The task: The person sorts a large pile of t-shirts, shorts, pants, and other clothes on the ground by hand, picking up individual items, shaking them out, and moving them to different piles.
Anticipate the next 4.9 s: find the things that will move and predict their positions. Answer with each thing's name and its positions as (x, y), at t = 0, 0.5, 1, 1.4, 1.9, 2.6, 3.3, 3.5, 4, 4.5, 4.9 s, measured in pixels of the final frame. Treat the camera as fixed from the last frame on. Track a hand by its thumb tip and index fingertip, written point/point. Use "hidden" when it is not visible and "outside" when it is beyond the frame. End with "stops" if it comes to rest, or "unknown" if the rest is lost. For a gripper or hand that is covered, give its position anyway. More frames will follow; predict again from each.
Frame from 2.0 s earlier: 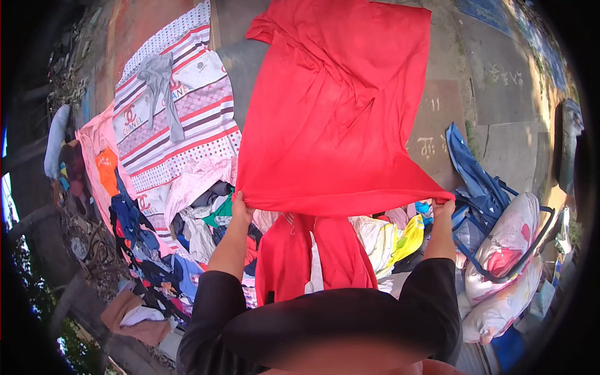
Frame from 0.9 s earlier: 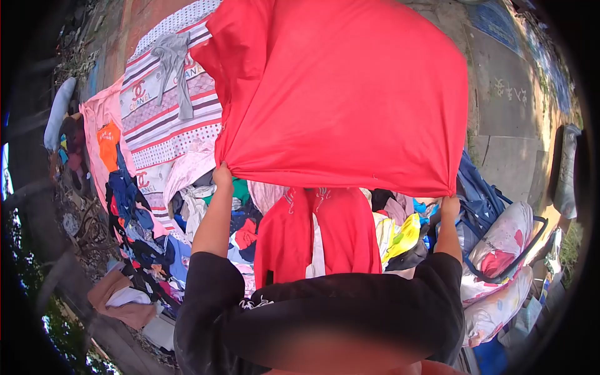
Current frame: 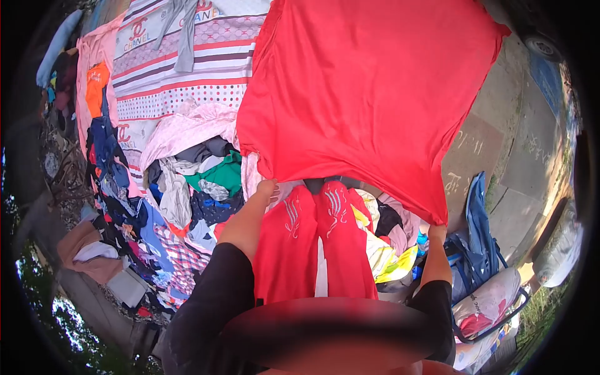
large red sheet: (366, 94) (362, 68) (326, 105) (313, 118) stops
light blue knit sweater: (202, 232) (202, 232) (202, 232) (202, 232) (210, 229) (205, 272) (318, 2) (353, 40) (363, 40) stops
light gray jacket: (174, 192) (174, 192) (174, 192) (174, 192) (174, 192) (174, 192) (174, 192) (174, 192) (174, 196) (200, 237) (224, 268)
left hand: (276, 179)/(276, 181) (283, 240)/(287, 239) (257, 276)/(259, 275) (233, 266)/(234, 267) (208, 249)/(210, 249) (217, 303)/(218, 300) (238, 296)/(232, 291) (244, 295)/(238, 289) (239, 281)/(233, 276) (232, 273)/(225, 269) (243, 283)/(233, 279)
right hand: (434, 225)/(439, 226) (397, 210)/(404, 210) (346, 247)/(351, 243) (235, 267)/(235, 265) (227, 265)/(223, 260) (233, 278)/(213, 269) (287, 178)/(302, 166) (267, 174)/(271, 163) (191, 220)/(182, 217) (240, 267)/(238, 263) (271, 321)/(268, 316)

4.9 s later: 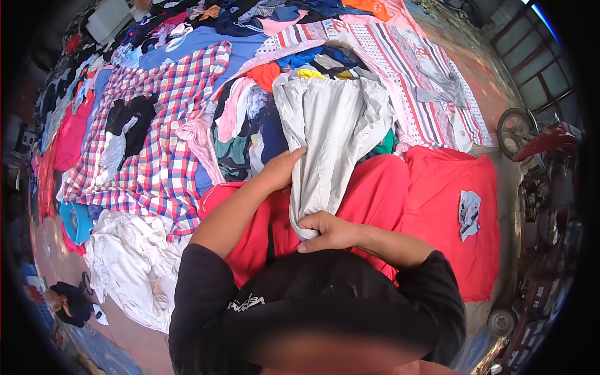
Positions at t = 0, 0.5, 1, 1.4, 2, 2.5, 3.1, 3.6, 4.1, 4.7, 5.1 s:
light gray jacket: (330, 136) (337, 136) (376, 58) (355, 66) stops
navy shirt with red sleeves and white collar: (317, 168) (317, 168) (317, 168) (309, 165) (316, 132) (333, 151) (332, 147) (336, 138) (321, 140) (315, 138) (329, 130)
left hand: (298, 169)/(303, 150) (293, 152)/(290, 147) (333, 216)/(339, 200) (312, 199)/(316, 185) (300, 155)/(290, 137) (291, 121)/(286, 119) (308, 163)/(304, 157) (298, 145)/(303, 133) (274, 126)/(271, 124) (289, 136)/(283, 128) (304, 147)/(302, 135)
right hand: (300, 249)/(319, 237) (322, 284)/(329, 269) (458, 72)/(461, 65) (316, 162)/(321, 158) (340, 98)/(339, 102) (355, 132)/(357, 121) (367, 116)/(357, 106) (396, 103)/(392, 106) (357, 126)/(360, 121) (350, 145)/(355, 145) (346, 116)/(338, 116)

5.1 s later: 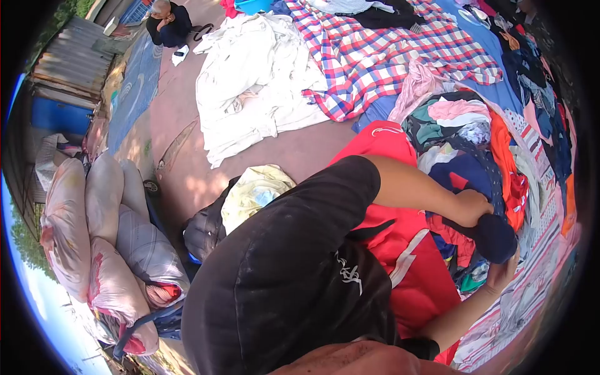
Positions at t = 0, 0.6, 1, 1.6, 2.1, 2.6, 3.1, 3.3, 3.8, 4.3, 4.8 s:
navy shirt with red sleeves and white collar: (494, 237) (300, 106) (250, 153) (270, 149) hidden hidden hidden hidden hidden hidden hidden
navy shirt with small gold print: (487, 169) (487, 169) (487, 169) (487, 169) (487, 169) (490, 213) (495, 224) (483, 211) (460, 210) (472, 197) (484, 220)
left hand: (475, 217)/(484, 211) (285, 104)/(286, 97) (239, 157)/(238, 149) (260, 154)/(258, 145) (341, 120)/(343, 117) (492, 220)/(494, 211) (476, 213)/(475, 203) (481, 201)/(469, 204) (483, 190)/(483, 194) (505, 179)/(508, 195) (487, 199)/(486, 174)
right hand: (510, 252)/(508, 242) (493, 230)/(492, 228) (487, 231)/(487, 228) (485, 234)/(486, 231) (474, 237)/(474, 237) (479, 255)/(480, 256) (482, 236)/(480, 241) (464, 228)/(464, 233) (433, 233)/(434, 234) (468, 224)/(467, 219) (519, 249)/(519, 244)

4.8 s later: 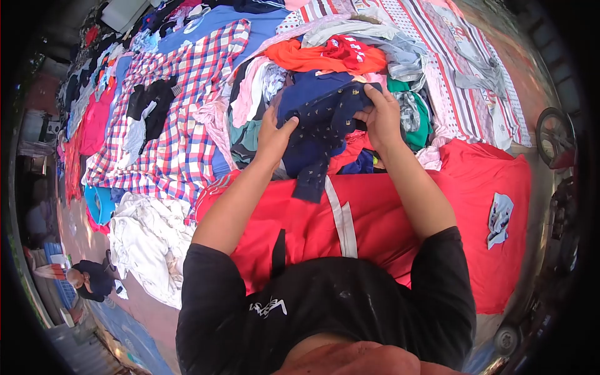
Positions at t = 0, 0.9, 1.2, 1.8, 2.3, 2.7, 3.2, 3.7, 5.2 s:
navy shirt with small gold print: (323, 127) (310, 144) (318, 158) (128, 88) (151, 117) stops
plain navy blue garment: (309, 89) (309, 89) (309, 89) (309, 89) (309, 89) (304, 120) (322, 133) (410, 96) (358, 139)
left hand: (298, 121)/(280, 109) (274, 147)/(303, 131) (297, 166)/(316, 151) (153, 97)/(155, 96) (287, 128)/(277, 119) (278, 127)/(270, 119) (302, 129)/(297, 92) (349, 186)/(362, 137) (342, 157)/(349, 128)
right hand: (367, 88)/(362, 87) (319, 135)/(312, 127) (316, 165)/(306, 159) (362, 110)/(364, 105) (326, 163)/(321, 156) (320, 160)/(313, 154) (345, 113)/(342, 99) (458, 96)/(472, 71) (401, 87)/(407, 82)

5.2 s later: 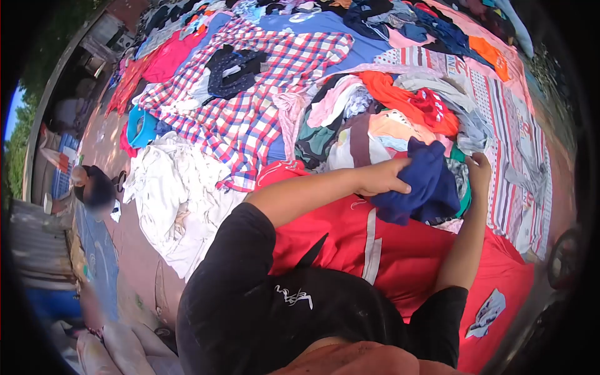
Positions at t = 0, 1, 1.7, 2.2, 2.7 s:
plain navy blue garment: (422, 183) (266, 51) (249, 61) stops
coral red garment with dotted lining: (416, 181) (416, 181) (416, 181) (404, 171) (428, 152)
left hand: (411, 190)/(422, 171) (347, 129)/(347, 117) (383, 128)/(380, 122) (371, 125)/(366, 119) (407, 153)/(408, 131)
right hand: (468, 157)/(472, 155) (520, 175)/(517, 172) (436, 167)/(437, 167) (420, 166)/(425, 163) (477, 145)/(480, 139)

